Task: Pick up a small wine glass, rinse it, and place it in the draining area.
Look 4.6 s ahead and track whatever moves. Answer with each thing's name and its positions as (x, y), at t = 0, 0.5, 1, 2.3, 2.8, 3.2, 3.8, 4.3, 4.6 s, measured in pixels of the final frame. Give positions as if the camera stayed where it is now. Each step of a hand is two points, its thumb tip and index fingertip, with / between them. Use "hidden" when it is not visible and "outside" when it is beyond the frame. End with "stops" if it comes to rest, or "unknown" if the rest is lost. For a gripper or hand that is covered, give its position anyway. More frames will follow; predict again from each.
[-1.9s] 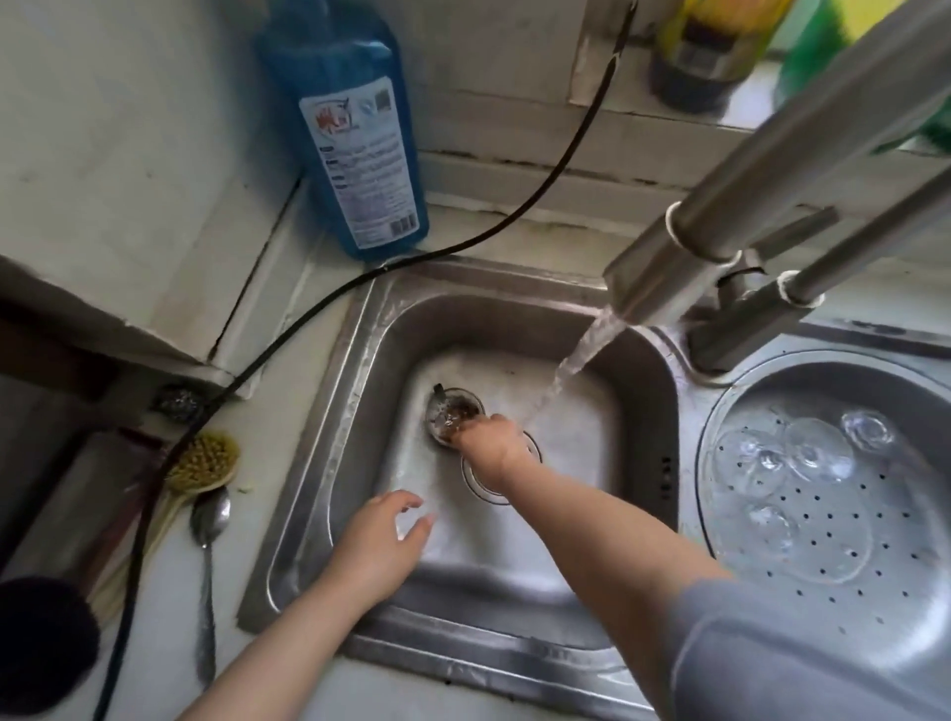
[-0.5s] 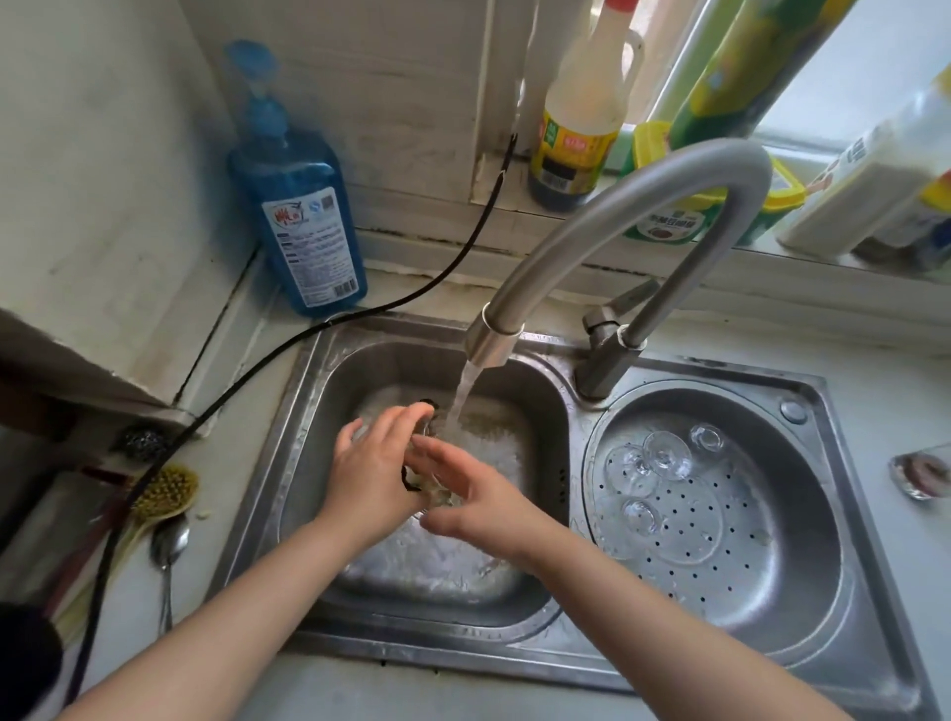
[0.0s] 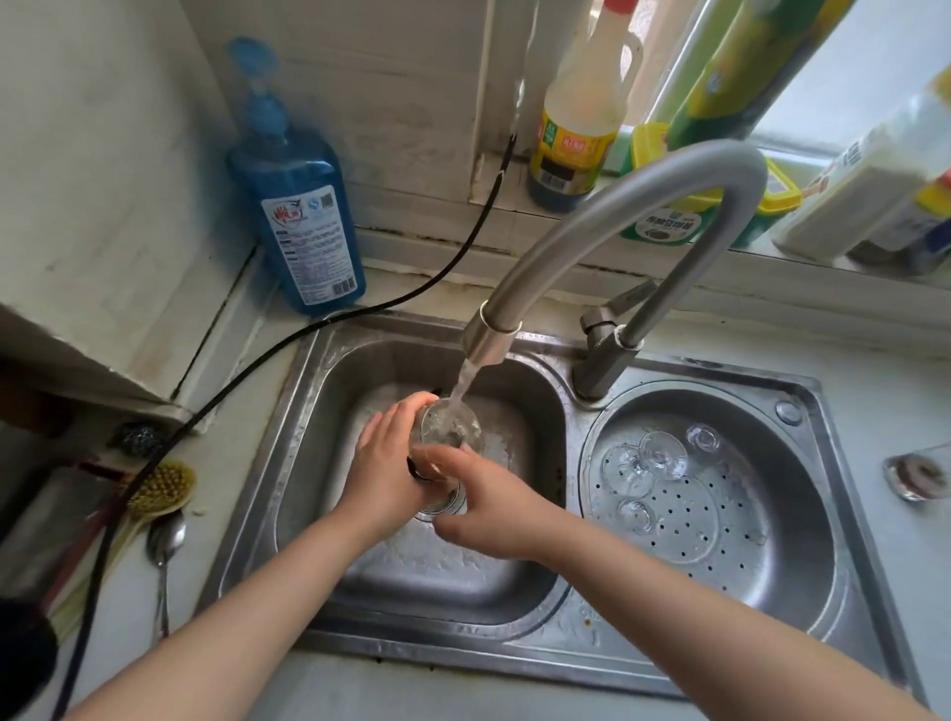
small glass cup with black base and handle: (441, 440) (432, 448) (431, 431) (431, 431) (441, 446) (424, 431) (431, 424) (433, 436) (430, 441)
left hand: (451, 479)/(433, 398) (461, 496)/(440, 409) (448, 437)/(402, 385) (430, 407)/(436, 405) (414, 403)/(440, 416) (426, 388)/(459, 385) (441, 395)/(476, 405) (424, 403)/(474, 412) (419, 414)/(467, 432)
right hand: (438, 515)/(409, 454) (471, 472)/(461, 469) (444, 399)/(433, 414) (428, 383)/(427, 430) (453, 409)/(460, 445) (429, 408)/(428, 376) (445, 391)/(434, 396) (441, 391)/(446, 410) (457, 393)/(471, 439)

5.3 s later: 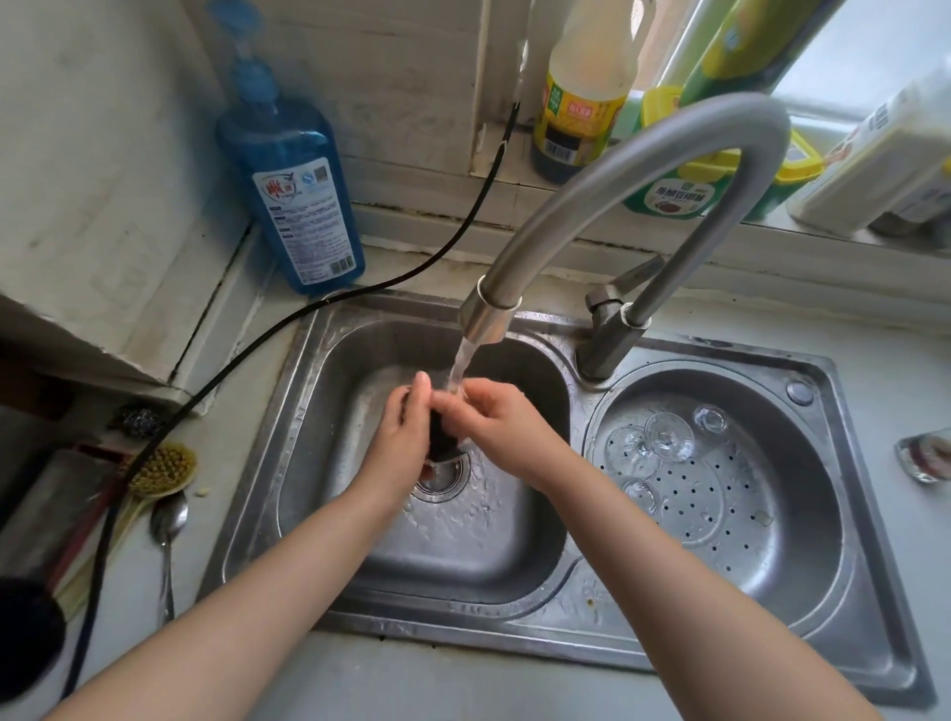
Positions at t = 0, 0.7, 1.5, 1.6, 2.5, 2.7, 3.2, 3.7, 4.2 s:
small glass cup with black base and handle: (441, 424) (435, 403) (441, 421) (436, 427) (441, 444) (440, 436) (446, 428) (439, 431) (444, 417)
left hand: (417, 367)/(434, 381) (440, 389)/(434, 372) (421, 404)/(444, 376) (422, 406)/(447, 381) (453, 418)/(441, 400) (452, 379)/(440, 407) (436, 411)/(451, 415) (424, 415)/(434, 412) (411, 387)/(445, 399)
right hand: (432, 396)/(443, 421) (445, 445)/(439, 438) (460, 484)/(417, 443) (482, 469)/(446, 458) (440, 399)/(425, 414) (435, 391)/(418, 398) (439, 413)/(438, 382) (437, 414)/(420, 384) (435, 398)/(443, 394)

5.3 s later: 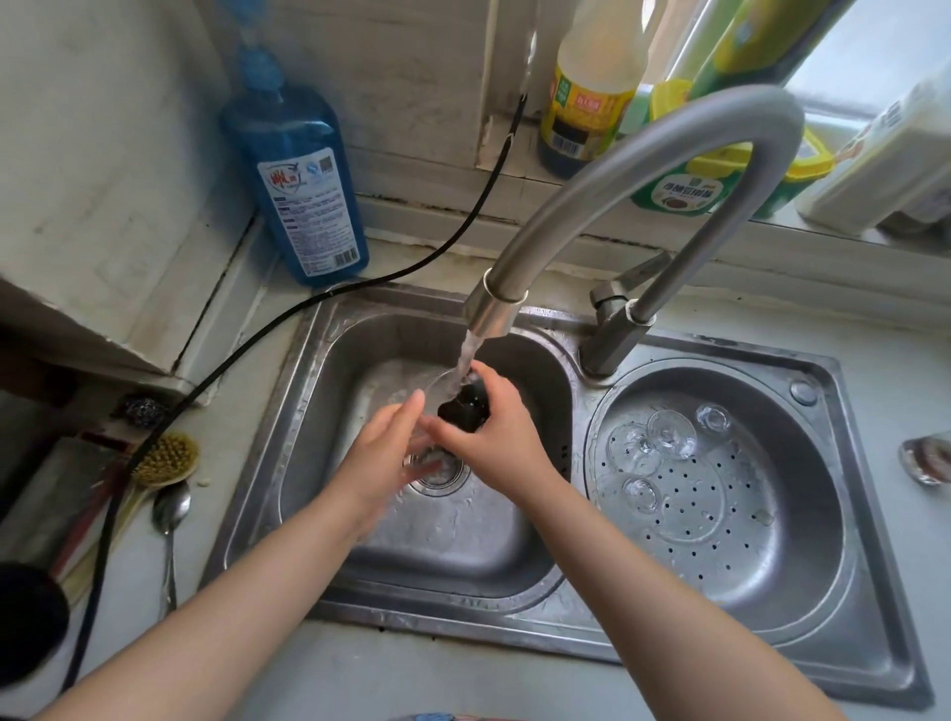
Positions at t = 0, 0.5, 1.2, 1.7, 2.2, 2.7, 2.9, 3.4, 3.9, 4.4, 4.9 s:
small glass cup with black base and handle: (456, 406) (442, 416) (441, 406) (434, 415) (434, 409) (441, 408) (445, 405) (435, 414) (451, 409) (454, 422) (433, 444)
left hand: (423, 394)/(443, 413) (441, 398)/(441, 388) (419, 374)/(430, 362) (403, 385)/(449, 398) (406, 367)/(457, 393) (415, 371)/(440, 389) (413, 370)/(434, 381) (403, 384)/(434, 411) (437, 358)/(444, 382) (436, 380)/(468, 401) (422, 404)/(457, 425)
right hand: (420, 417)/(450, 366) (429, 410)/(432, 366) (422, 375)/(436, 363) (452, 366)/(438, 402) (432, 427)/(417, 409) (445, 458)/(426, 418) (442, 454)/(412, 412) (449, 387)/(432, 391) (462, 382)/(435, 390) (456, 397)/(460, 369) (417, 416)/(423, 394)

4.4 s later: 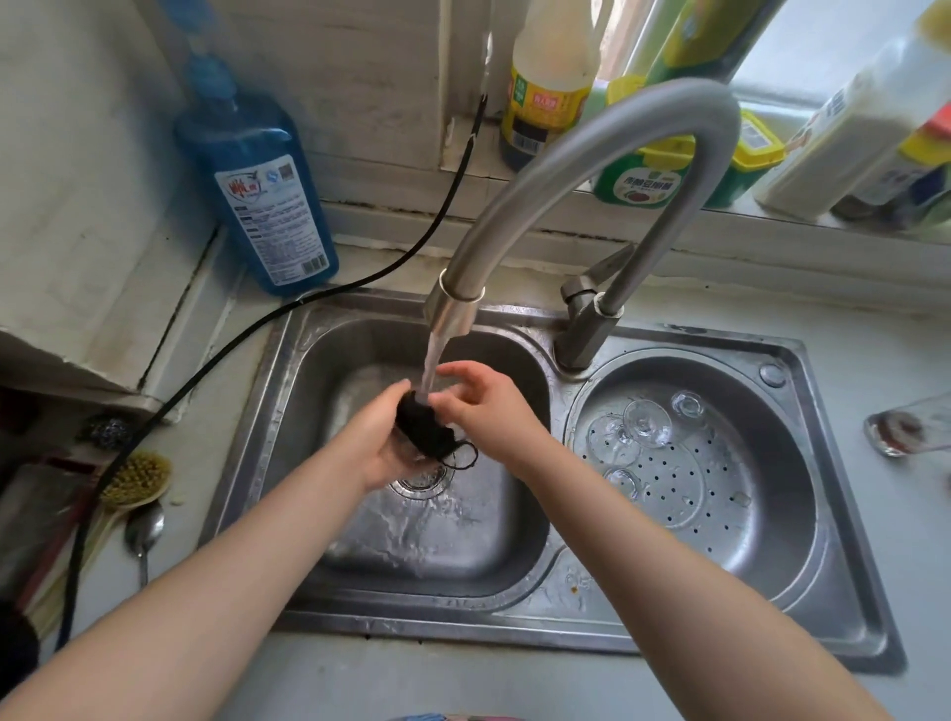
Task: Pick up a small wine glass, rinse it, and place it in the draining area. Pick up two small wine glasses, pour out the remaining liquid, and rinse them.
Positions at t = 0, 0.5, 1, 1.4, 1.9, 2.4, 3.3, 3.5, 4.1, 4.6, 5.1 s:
small glass cup with black base and handle: (429, 424) (408, 447) (468, 477) (476, 497) (650, 487) (711, 453) (719, 458) stops
small blue glass: hidden hidden outside outside outside outside outside outside outside outside (544, 665)
small clear tumbler glass: hidden hidden hidden hidden hidden hidden outside outside outside outside (776, 627)
left hand: (410, 383)/(444, 402) (396, 407)/(433, 427) (471, 476)/(514, 474) (473, 449)/(512, 519) (634, 452)/(641, 523) (627, 482)/(566, 426) outside outside outside outside outside/(558, 649)
right hand: (429, 399)/(433, 371) (389, 419)/(396, 398) (467, 411)/(500, 455) (489, 429)/(517, 471) (623, 523)/(666, 448) (696, 469)/(724, 430) outside outside outside outside (717, 650)/(740, 556)

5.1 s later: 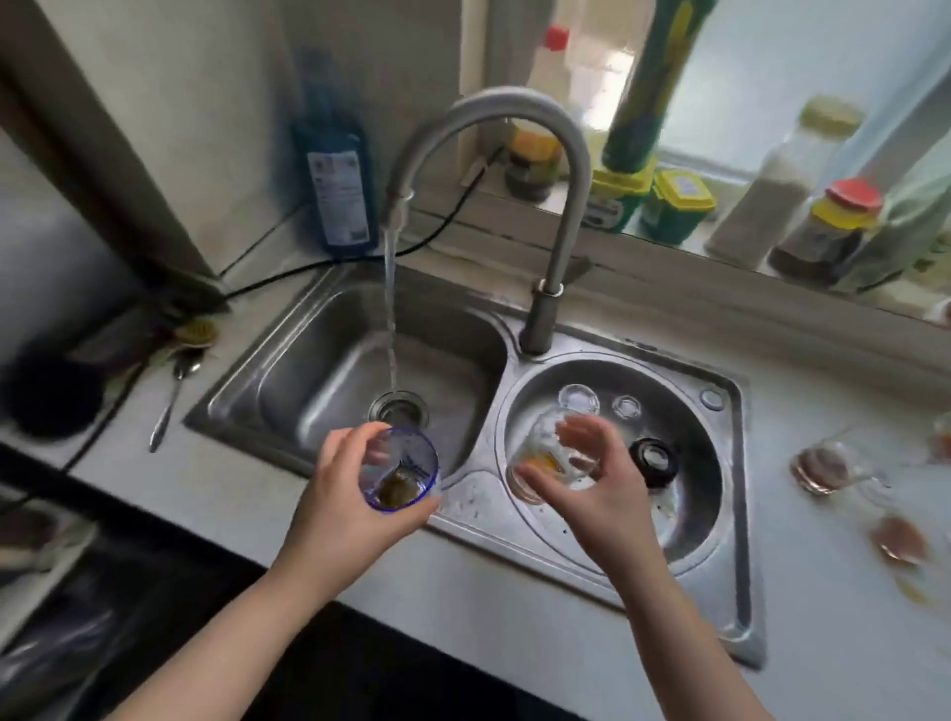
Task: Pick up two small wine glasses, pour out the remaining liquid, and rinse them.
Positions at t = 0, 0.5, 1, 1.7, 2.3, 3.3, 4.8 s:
small blue glass: (397, 470) (301, 394) (350, 392) (346, 406) hidden (318, 364) (318, 364)
small clear tumbler glass: (551, 453) (418, 343) (399, 318) (387, 306) (367, 329) (378, 303) (368, 303)
left hand: (435, 513)/(400, 436) (332, 411)/(281, 342) (350, 408)/(345, 354) (354, 424)/(361, 363) (369, 369)/(382, 307) (370, 330)/(392, 280) (385, 350)/(388, 317)
right hand: (515, 477)/(556, 425) (388, 363)/(424, 330) (372, 338)/(406, 314) (362, 324)/(400, 308) (381, 309)/(412, 310) (387, 350)/(366, 325) (364, 313)/(370, 303)

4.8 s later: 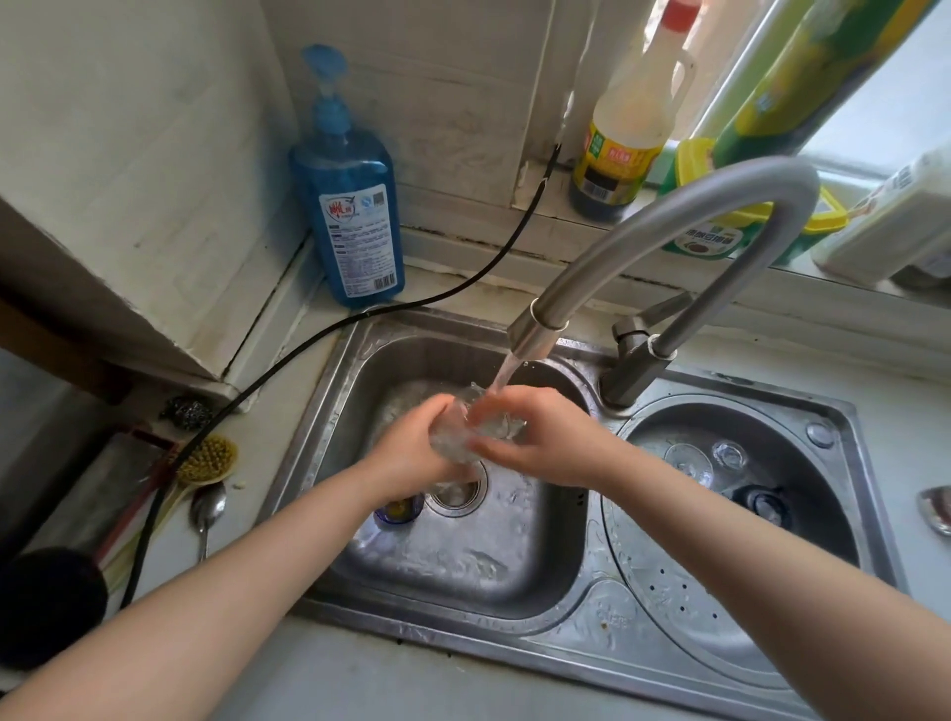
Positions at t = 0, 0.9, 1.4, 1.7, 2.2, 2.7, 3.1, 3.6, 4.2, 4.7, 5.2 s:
small clear tumbler glass: (467, 427) (469, 421) (466, 422) (467, 421) (465, 427) (459, 479) (476, 429) (472, 426) (465, 401) (476, 424) (471, 418)
left hand: (490, 476)/(474, 420) (475, 451)/(483, 391) (469, 460)/(479, 408) (470, 463)/(476, 414) (474, 478)/(477, 411) (483, 445)/(504, 467) (508, 468)/(480, 401) (482, 458)/(492, 396) (467, 446)/(469, 385) (470, 461)/(483, 405) (508, 458)/(484, 410)
right hand: (466, 445)/(465, 423) (452, 445)/(447, 449) (459, 453)/(434, 435) (513, 458)/(484, 424) (494, 452)/(477, 446) (478, 420)/(476, 426) (462, 415)/(464, 429) (519, 456)/(479, 442) (514, 435)/(465, 397) (523, 446)/(501, 449) (458, 399)/(477, 420)

